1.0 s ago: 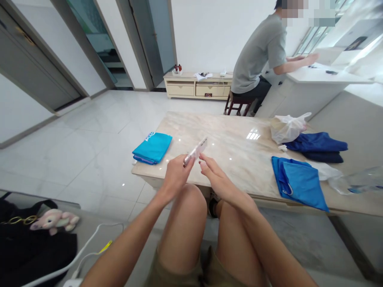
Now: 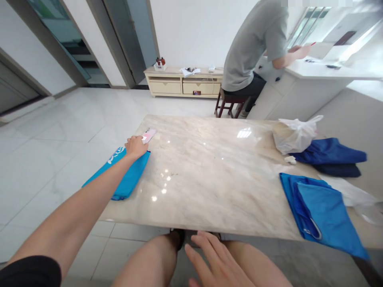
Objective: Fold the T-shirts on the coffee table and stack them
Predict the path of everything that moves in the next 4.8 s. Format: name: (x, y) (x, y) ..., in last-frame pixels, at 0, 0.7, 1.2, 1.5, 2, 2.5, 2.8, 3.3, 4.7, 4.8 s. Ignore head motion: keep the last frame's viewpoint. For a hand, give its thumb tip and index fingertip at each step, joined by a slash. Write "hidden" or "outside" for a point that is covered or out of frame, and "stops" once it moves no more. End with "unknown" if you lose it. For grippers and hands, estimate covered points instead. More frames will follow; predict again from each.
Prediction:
turquoise T-shirt with white print: (124, 174) (117, 173) (128, 191) (236, 225) (205, 244) (190, 241) (229, 271) (224, 272) (198, 259) (201, 265)
left hand: (146, 144)/(141, 138) (123, 195)/(125, 189) (142, 144)/(140, 154) (196, 190)/(193, 196) (138, 185)/(143, 185) (106, 182)/(124, 181) (200, 228)/(186, 233) (194, 234)/(195, 229) (158, 207)/(159, 204) (154, 199)/(156, 203)
right hand: (187, 276)/(180, 253) (183, 263)/(173, 261) (200, 229)/(189, 210) (236, 213)/(252, 181) (212, 224)/(219, 234) (224, 219)/(221, 221) (247, 230)/(237, 220) (239, 232)/(232, 223) (272, 218)/(254, 213) (272, 223)/(255, 220)

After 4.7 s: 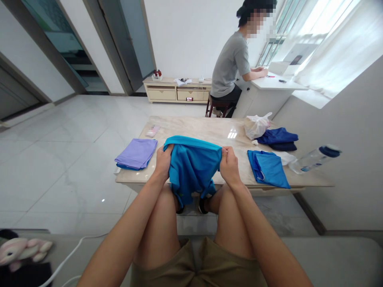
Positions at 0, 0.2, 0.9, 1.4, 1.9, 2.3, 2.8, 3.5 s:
turquoise T-shirt with white print: (193, 166) (194, 167) (194, 176) (201, 93) (191, 143) (191, 135) (191, 143) (194, 140)
left hand: (176, 140)/(174, 148) (174, 139)/(173, 148) (176, 158)/(172, 158) (129, 81)/(140, 70) (169, 160)/(176, 153) (179, 145)/(182, 140) (183, 164)/(184, 159) (201, 132)/(201, 136)
right hand: (223, 148)/(219, 153) (222, 148)/(219, 155) (219, 152)/(217, 157) (274, 67)/(260, 67) (216, 163)/(211, 153) (209, 150)/(206, 141) unknown

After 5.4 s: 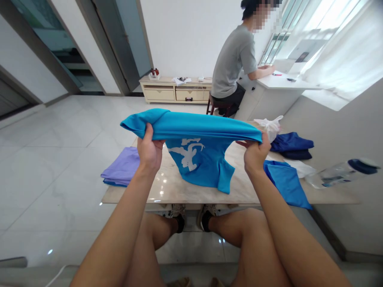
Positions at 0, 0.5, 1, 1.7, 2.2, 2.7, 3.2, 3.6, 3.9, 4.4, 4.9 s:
turquoise T-shirt with white print: (196, 145) (193, 173) (209, 85) (191, 152) (195, 168) (196, 160) (196, 137) (197, 145) (198, 159) (201, 170) (199, 171)
left hand: (150, 121)/(152, 118) (158, 160)/(162, 165) (146, 62)/(158, 58) (166, 176)/(166, 182) (170, 183)/(170, 179) (179, 163)/(177, 155) (184, 136)/(182, 131) (183, 151)/(179, 144) (182, 173)/(176, 163) (176, 192)/(172, 188) (178, 181)/(177, 170)
right hand: (249, 136)/(249, 131) (224, 152)/(226, 158) (250, 80)/(244, 87) (233, 169)/(228, 167) (237, 181)/(230, 175) (216, 165)/(218, 157) (211, 137)/(214, 132) (214, 153)/(217, 146) (217, 171)/(219, 162) (234, 194)/(235, 196) (220, 177)/(221, 167)

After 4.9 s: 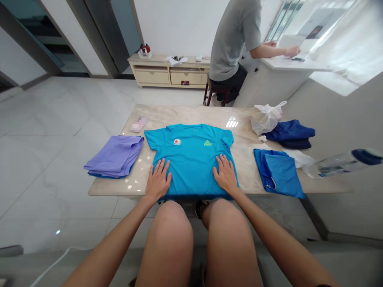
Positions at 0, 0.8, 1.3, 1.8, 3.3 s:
turquoise T-shirt with white print: (192, 161) (192, 166) (193, 167) (196, 171) (191, 168)
left hand: (170, 173)/(169, 161) (165, 188)/(163, 183) (165, 172)/(165, 162) stops
right hand: (214, 167)/(215, 157) (221, 185)/(222, 179) (234, 161)/(237, 159) (252, 163)/(256, 166) (213, 154)/(213, 154)

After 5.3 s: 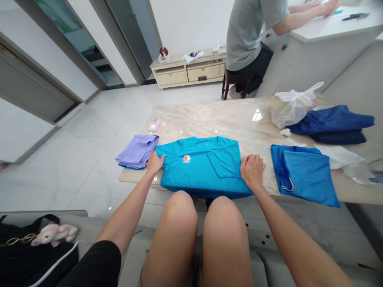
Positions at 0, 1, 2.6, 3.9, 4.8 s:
turquoise T-shirt with white print: (202, 165) (207, 164) (207, 167) (201, 151) (200, 153)
left hand: (164, 155)/(161, 157) (193, 171)/(192, 169) (190, 146)/(186, 143) (173, 161)/(177, 160) (174, 224)/(177, 204)
right hand: (245, 158)/(245, 159) (246, 158)/(246, 158) (229, 153)/(231, 145) (235, 162)/(231, 161) (229, 222)/(227, 198)

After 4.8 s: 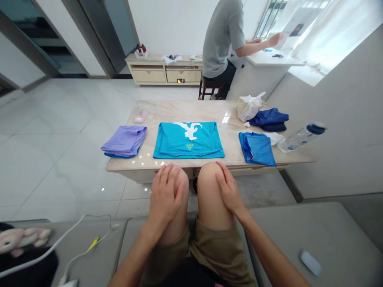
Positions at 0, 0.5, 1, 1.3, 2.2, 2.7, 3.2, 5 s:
turquoise T-shirt with white print: (189, 140) (189, 140) (189, 140) (189, 140) (189, 140) (189, 140) (189, 140) (191, 153)
left hand: (180, 183)/(181, 169) (176, 225)/(184, 204) (174, 224)/(173, 207) (172, 225)/(170, 207) (163, 232)/(154, 214) (166, 172)/(168, 174) (208, 153)/(205, 151) (217, 160)/(215, 160)
right hand: (219, 173)/(215, 163) (216, 198)/(231, 178) (212, 200)/(226, 181) (211, 199)/(224, 179) (210, 195)/(228, 176) (204, 125)/(204, 126) (215, 134)/(214, 136) unknown

